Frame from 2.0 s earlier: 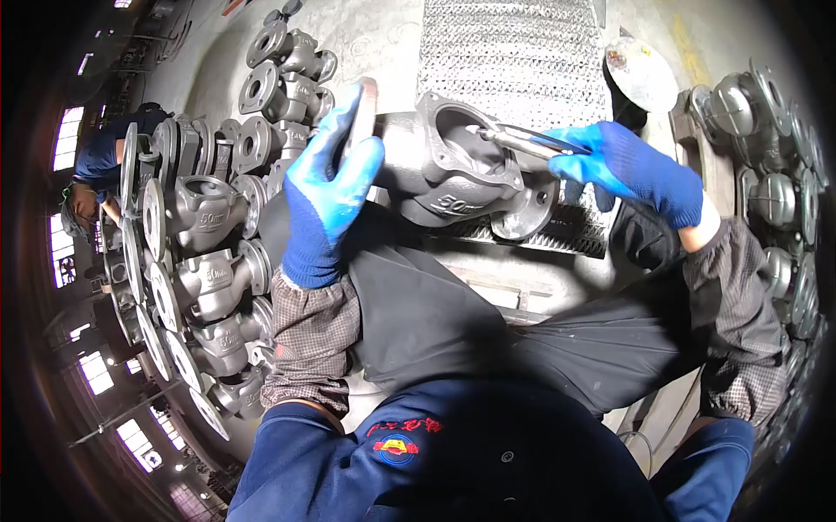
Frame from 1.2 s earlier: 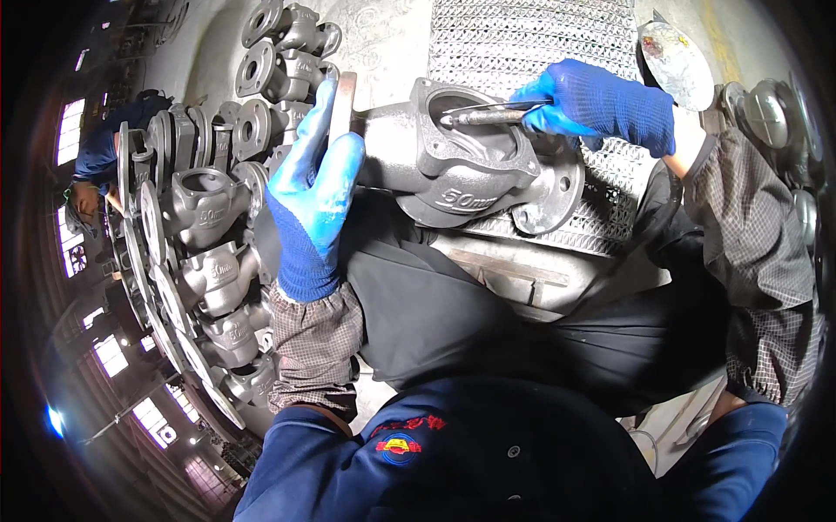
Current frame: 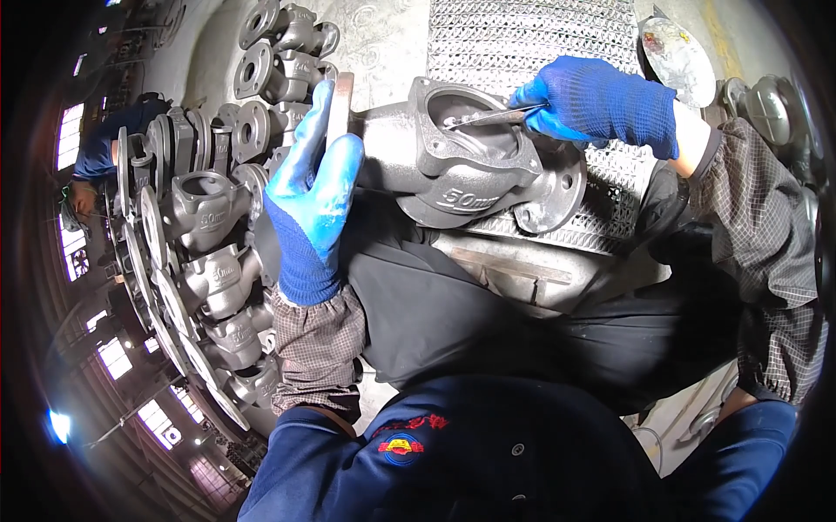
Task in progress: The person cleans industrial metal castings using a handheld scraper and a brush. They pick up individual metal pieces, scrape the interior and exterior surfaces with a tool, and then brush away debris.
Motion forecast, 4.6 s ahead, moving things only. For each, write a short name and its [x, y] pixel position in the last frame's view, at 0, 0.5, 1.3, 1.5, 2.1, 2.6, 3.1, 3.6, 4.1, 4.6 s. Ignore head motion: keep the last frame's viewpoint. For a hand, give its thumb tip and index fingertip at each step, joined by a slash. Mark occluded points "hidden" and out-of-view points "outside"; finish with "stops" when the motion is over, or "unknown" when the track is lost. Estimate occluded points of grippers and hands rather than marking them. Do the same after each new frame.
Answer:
thin flat metal scraper: [509, 111] [513, 119] [494, 126] [493, 128] [512, 119] [518, 121] [518, 117] [517, 121] [520, 124] [524, 125]
right hand: [539, 116]/[522, 112] [539, 122]/[524, 115] [532, 120]/[518, 111] [535, 127]/[525, 118] [548, 126]/[543, 116] [554, 122]/[546, 113] [554, 119]/[542, 108] [549, 122]/[540, 110] [553, 130]/[547, 117] [560, 126]/[550, 118]

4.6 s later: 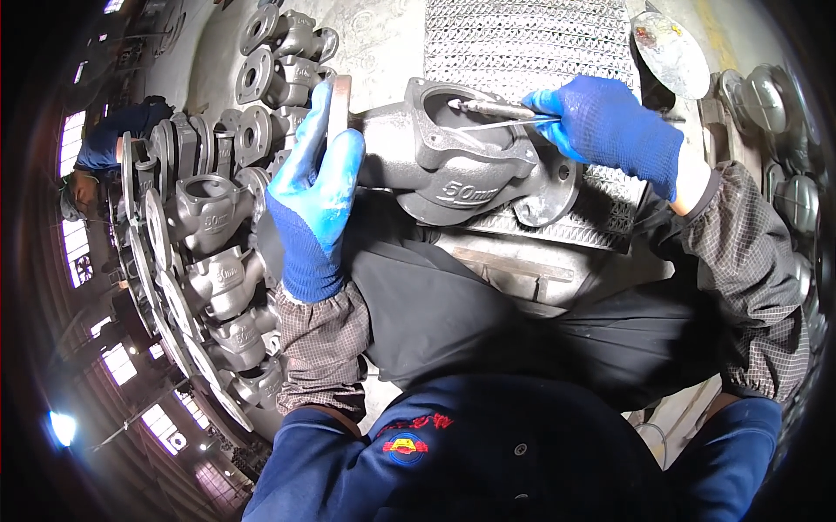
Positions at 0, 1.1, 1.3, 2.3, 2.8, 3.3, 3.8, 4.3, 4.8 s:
grey 50mm valve casting: [453, 157] [443, 198] [430, 193] [449, 192] [483, 180] [464, 158] [476, 130] [468, 117] [461, 110]
metal wand tool with black hose: [509, 111] [607, 177] [588, 164] [607, 121] [641, 162] [626, 178] [601, 173] [591, 170] [582, 128]
thin flat metal scraper: [516, 123] [626, 123] [611, 125] [642, 92] [662, 97] [644, 119] [627, 105] [608, 83] [603, 56]
left hand: [351, 133]/[324, 91] [377, 175]/[347, 101] [348, 163]/[334, 109] [377, 186]/[344, 118] [424, 157]/[386, 72] [355, 124]/[363, 84] [363, 113]/[365, 66] [363, 117]/[333, 81] [367, 130]/[322, 60]
right hand: [551, 122]/[541, 115] [592, 142]/[587, 151] [574, 144]/[568, 159] [601, 119]/[591, 103] [634, 124]/[619, 122] [615, 138]/[610, 143] [602, 113]/[587, 122] [579, 102]/[570, 111] [575, 71]/[565, 87]

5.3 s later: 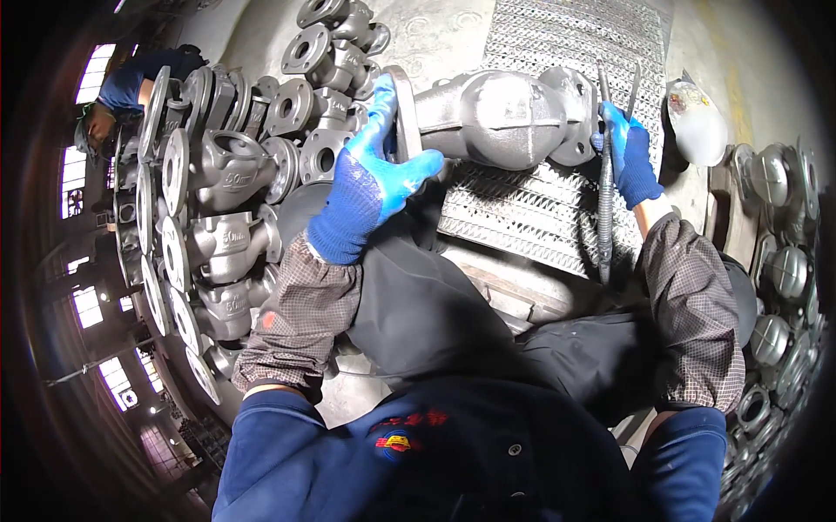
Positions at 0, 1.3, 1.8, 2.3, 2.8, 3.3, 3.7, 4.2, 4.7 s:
grey 50mm valve casting: [499, 120] [494, 98] [498, 97] [543, 60] [541, 66] [548, 92] [535, 96] [559, 91] [564, 80]
metal wand tool with black hose: [606, 150] [634, 172] [643, 169] [534, 116] [469, 84] [678, 151] [637, 109] stops
thin flat metal scraper: [632, 97] [665, 125] [679, 132] [594, 45] [505, 104] [556, 115] [593, 125] [633, 139] [611, 117]
left hand: [439, 155]/[391, 82] [410, 35]/[411, 22] [417, 57]/[429, 24] [428, 10]/[460, 22] [466, 45]/[468, 1] [534, 72]/[488, 2] [515, 91]/[512, 10] [568, 30]/outside [552, 20]/[527, 6]
right hand: [608, 103]/[596, 115] [634, 128]/[618, 132] [648, 136]/[624, 135] [548, 102]/[496, 81] [471, 120]/[486, 145] [670, 171]/[678, 182] [660, 81]/[662, 83] [656, 144]/[612, 145] [621, 141]/[618, 113]

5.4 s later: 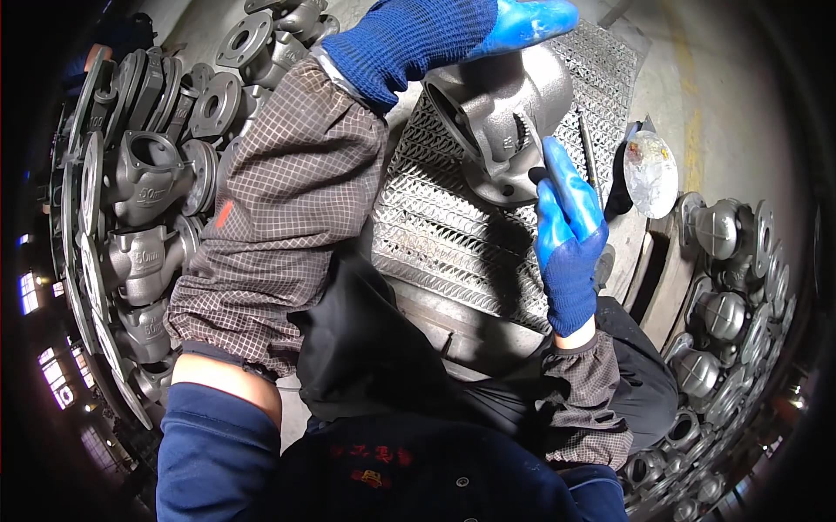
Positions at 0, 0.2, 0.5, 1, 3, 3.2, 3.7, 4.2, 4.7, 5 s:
left hand: [534, 42]/[508, 15] [525, 37]/[499, 10] [536, 40]/[513, 14] [536, 37]/[515, 8] [543, 29]/outside [539, 27]/outside [547, 30]/outside [547, 26]/outside [557, 25]/outside [555, 23]/outside
right hand: [543, 189]/[550, 151] [532, 181]/[539, 145] [538, 182]/[548, 144] [537, 187]/[548, 149] [551, 206]/[556, 168] [542, 201]/[546, 171] [539, 199]/[541, 155] [556, 204]/[558, 162] [573, 198]/[561, 138] [571, 202]/[561, 146]

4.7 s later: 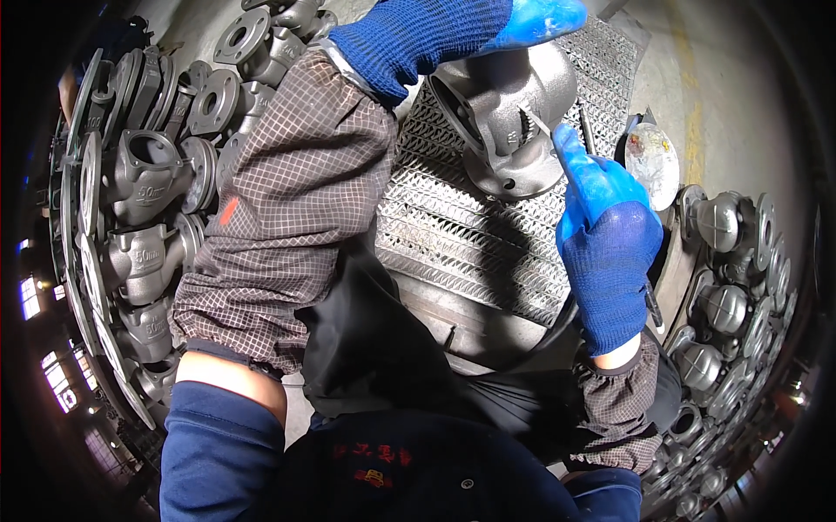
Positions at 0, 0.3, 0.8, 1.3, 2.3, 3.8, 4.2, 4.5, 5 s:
grey 50mm valve casting: [504, 110] [511, 112] [511, 111] [510, 111] [498, 104] [504, 148] [403, 197] [458, 216] [490, 202]
thin flat metal scraper: [543, 128] [547, 132] [545, 131] [547, 137] [583, 88] [576, 229] [594, 125] [641, 144] [650, 180]
left hand: [567, 22]/outside [565, 20]/outside [562, 21]/outside [555, 26]/outside [546, 24]/outside [439, 84]/[452, 46] [362, 157]/[371, 93] [437, 169]/[445, 135] [585, 114]/[587, 117]
right hand: [581, 191]/[569, 133] [579, 196]/[569, 140] [592, 190]/[569, 141] [598, 189]/[575, 143] [520, 95]/[581, 85] [613, 113]/[572, 116] [532, 136]/[494, 122] [579, 161]/[548, 140] [603, 197]/[612, 142]

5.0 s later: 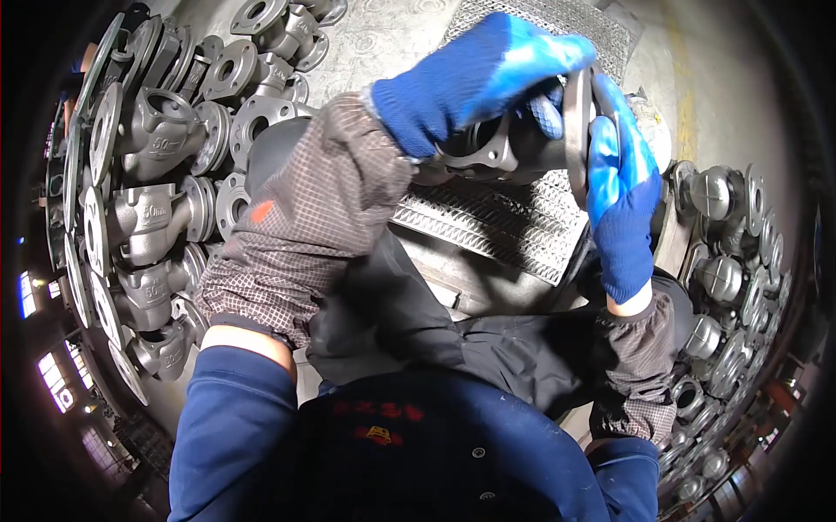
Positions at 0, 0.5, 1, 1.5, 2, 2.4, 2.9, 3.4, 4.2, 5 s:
grey 50mm valve casting: [509, 141] [514, 140] [455, 142] [429, 152] [414, 150] [436, 153] [455, 156] [459, 160] [429, 147] [431, 148]
thin flat metal scraper: [646, 133] [650, 159] [537, 228] [521, 229] [551, 134] [576, 130] [582, 137] [596, 164] [555, 153] [562, 210]
left hand: [591, 60]/[590, 70] [425, 73]/[444, 88] [400, 78]/[401, 41] [346, 88]/[351, 64] [312, 93]/[328, 83] [341, 101]/[352, 87] [373, 91]/[387, 95] [366, 89]/[373, 87] [366, 95]/[351, 36] [345, 111]/[335, 64]
right hand: [608, 136]/[612, 91] [625, 153]/[617, 139] [535, 173]/[538, 149] [528, 153]/[520, 143] [537, 125]/[509, 139] [556, 129]/[529, 144] [553, 162]/[558, 132] [563, 151]/[543, 149] [509, 164]/[518, 153] [532, 213]/[499, 212]

